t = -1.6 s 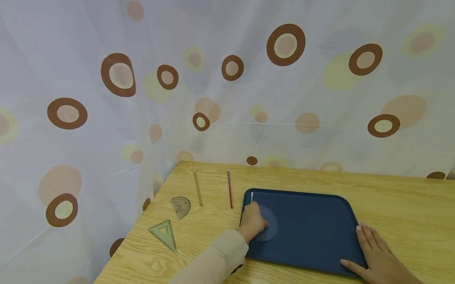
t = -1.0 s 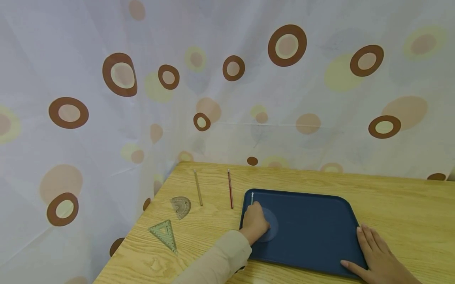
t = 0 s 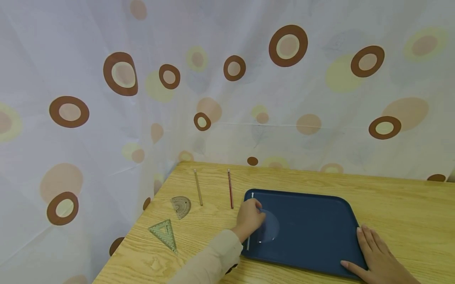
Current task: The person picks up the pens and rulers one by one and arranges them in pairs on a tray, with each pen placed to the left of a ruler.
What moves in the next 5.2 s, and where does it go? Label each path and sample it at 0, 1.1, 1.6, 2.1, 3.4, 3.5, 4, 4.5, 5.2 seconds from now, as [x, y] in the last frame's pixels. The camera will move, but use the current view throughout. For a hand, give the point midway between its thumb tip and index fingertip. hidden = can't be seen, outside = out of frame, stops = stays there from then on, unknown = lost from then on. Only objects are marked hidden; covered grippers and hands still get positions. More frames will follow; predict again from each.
left hand: [266, 209] [254, 199] [245, 196] [238, 192] [232, 188] [233, 189] [236, 194] [236, 196] [235, 198]

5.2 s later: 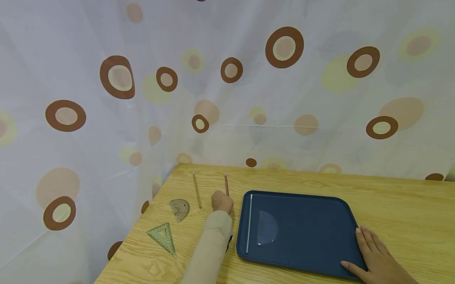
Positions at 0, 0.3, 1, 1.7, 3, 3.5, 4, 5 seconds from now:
red pencil: [227, 189] [227, 189] [227, 191] [229, 194] [230, 194] [233, 193] [236, 194] [248, 199]
left hand: [234, 200] [234, 200] [233, 201] [229, 202] [231, 205] [235, 204] [239, 205] [251, 213]

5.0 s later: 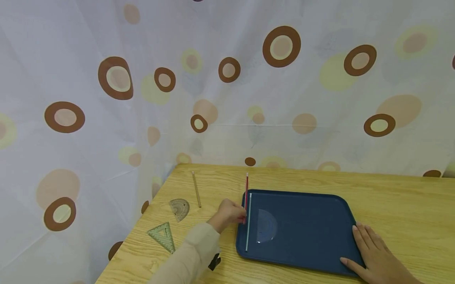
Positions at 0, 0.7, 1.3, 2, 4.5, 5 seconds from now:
red pencil: [246, 198] [253, 203] [261, 209] [271, 213] [282, 224] [282, 225]
left hand: [250, 211] [257, 217] [265, 223] [275, 227] [286, 241] unknown

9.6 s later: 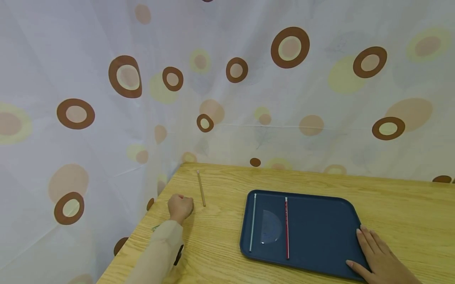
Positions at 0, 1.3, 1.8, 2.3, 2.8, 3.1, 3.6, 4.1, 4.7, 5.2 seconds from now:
left hand: [195, 198] [192, 202] [191, 203] [193, 202] [192, 202] [192, 203] [191, 203] [185, 207] [188, 204] [191, 204]

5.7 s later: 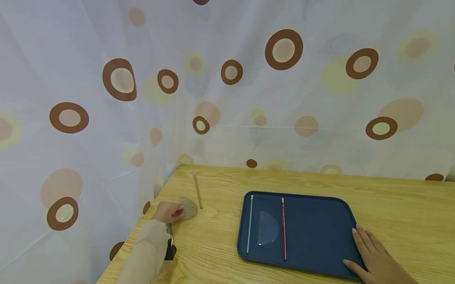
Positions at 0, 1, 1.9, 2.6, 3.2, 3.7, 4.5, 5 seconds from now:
grey tinted protractor: [188, 208] [194, 207] [205, 206] [212, 208] [220, 209] [225, 210] [234, 212] [239, 214]
left hand: [190, 205] [196, 203] [207, 203] [214, 204] [220, 205] [226, 206] [234, 208] [238, 208]

